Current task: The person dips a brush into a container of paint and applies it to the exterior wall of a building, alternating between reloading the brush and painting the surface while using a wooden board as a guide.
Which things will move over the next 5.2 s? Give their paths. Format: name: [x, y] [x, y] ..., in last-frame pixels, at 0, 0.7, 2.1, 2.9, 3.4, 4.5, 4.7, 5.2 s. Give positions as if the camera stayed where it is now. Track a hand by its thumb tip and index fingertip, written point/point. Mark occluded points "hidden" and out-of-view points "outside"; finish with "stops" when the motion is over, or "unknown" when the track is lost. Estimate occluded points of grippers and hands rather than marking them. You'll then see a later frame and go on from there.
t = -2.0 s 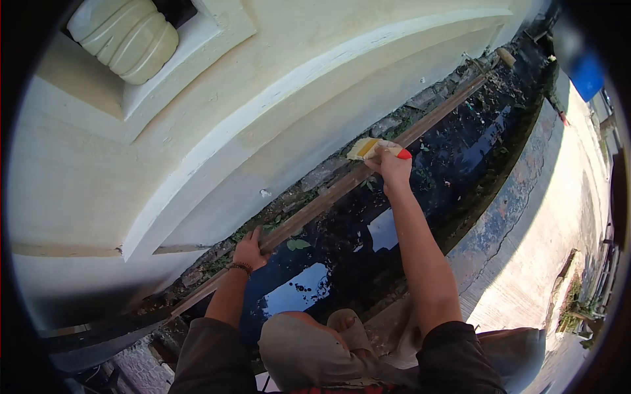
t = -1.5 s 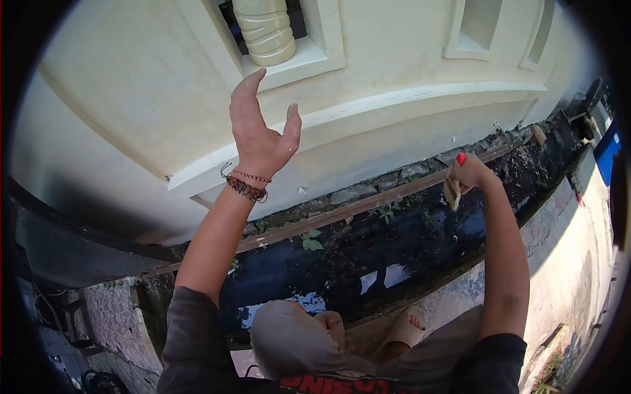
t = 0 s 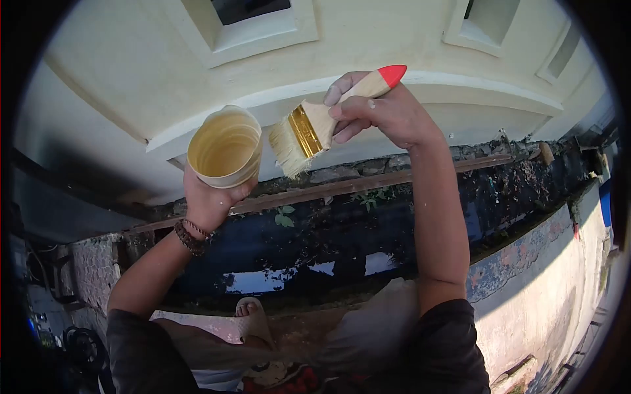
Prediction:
paintbrush with red-tipped wooden handle: [325, 118] [216, 155] [167, 162] [169, 178] [171, 194] [168, 193] [165, 190] [184, 187]
cream ribbed plastic paint container: [225, 148] [234, 175] [203, 155] [211, 169] [197, 184] [196, 174] [191, 173] [207, 192]
left hand: [254, 181]/[227, 140] [240, 198]/[217, 161] [221, 175]/[179, 142] [223, 192]/[198, 145] [215, 196]/[181, 151] [205, 209]/[194, 154] [201, 211]/[191, 155] [212, 217]/[202, 169]
right hand: [336, 108]/[330, 105] [202, 126]/[228, 133] [161, 169]/[177, 161] [176, 182]/[165, 171] [179, 194]/[173, 189] [189, 216]/[168, 206] [185, 216]/[166, 202] [178, 188]/[186, 172]

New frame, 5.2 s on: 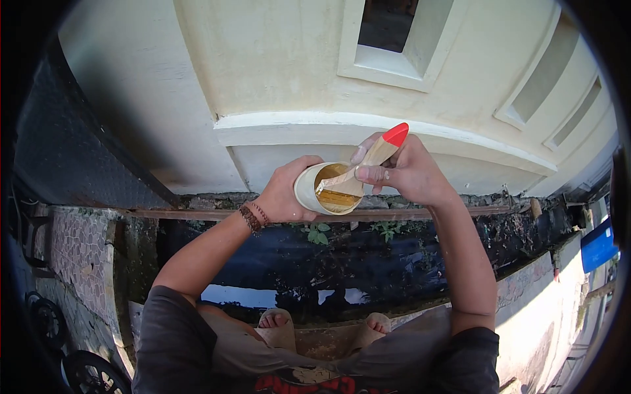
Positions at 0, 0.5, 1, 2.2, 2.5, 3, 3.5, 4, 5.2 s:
paintbrush with red-tipped wooden handle: [355, 175] [379, 176] [427, 172] [444, 265] [443, 263] [423, 263] [423, 209] [420, 211] [416, 211]
cream ribbed plastic paint container: [327, 189] [344, 191] [384, 175] [374, 26] [411, 60] hidden hidden hidden hidden
left hand: [320, 214]/[326, 165] [336, 219]/[344, 170] [383, 215]/[388, 157] [400, 40]/[350, 15] [409, 89]/[383, 49] [377, 226]/[378, 206] [375, 224]/[377, 209] stops
right hand: [355, 174]/[358, 162] [378, 171]/[380, 164] [428, 183]/[436, 170] [458, 276]/[454, 273] [457, 279]/[452, 275] [423, 274]/[420, 273] [423, 222]/[419, 222] [420, 224]/[418, 223] [416, 226]/[414, 224]

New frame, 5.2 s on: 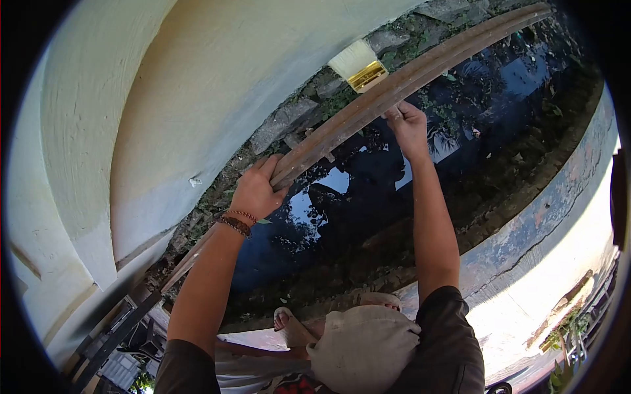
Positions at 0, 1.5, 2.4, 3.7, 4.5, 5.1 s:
paintbrush with red-tipped wooden handle: [369, 78] [345, 100] [358, 71] [331, 103] [327, 114] [325, 114]
right hand: [384, 109]/[379, 104] [360, 125]/[358, 124] [375, 103]/[369, 99] [346, 127]/[346, 126] [348, 146]/[349, 135] [341, 144]/[337, 132]

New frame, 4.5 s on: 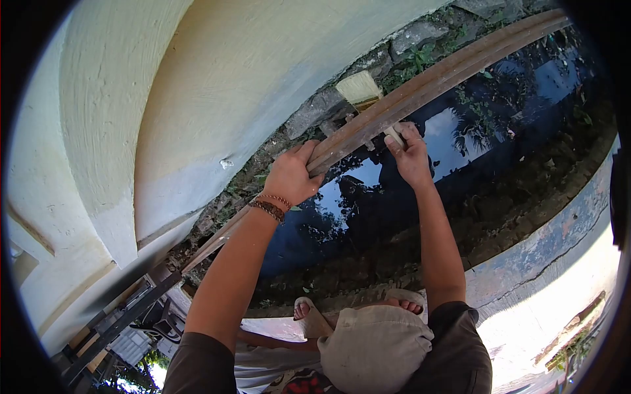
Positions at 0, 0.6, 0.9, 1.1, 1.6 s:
paintbrush with red-tipped wooden handle: [367, 101] [364, 102] [355, 94] [343, 97] [365, 87]
right hand: [387, 136]/[388, 125] [379, 134]/[375, 122] [374, 120]/[372, 113] [372, 123]/[370, 116] [385, 117]/[386, 113]

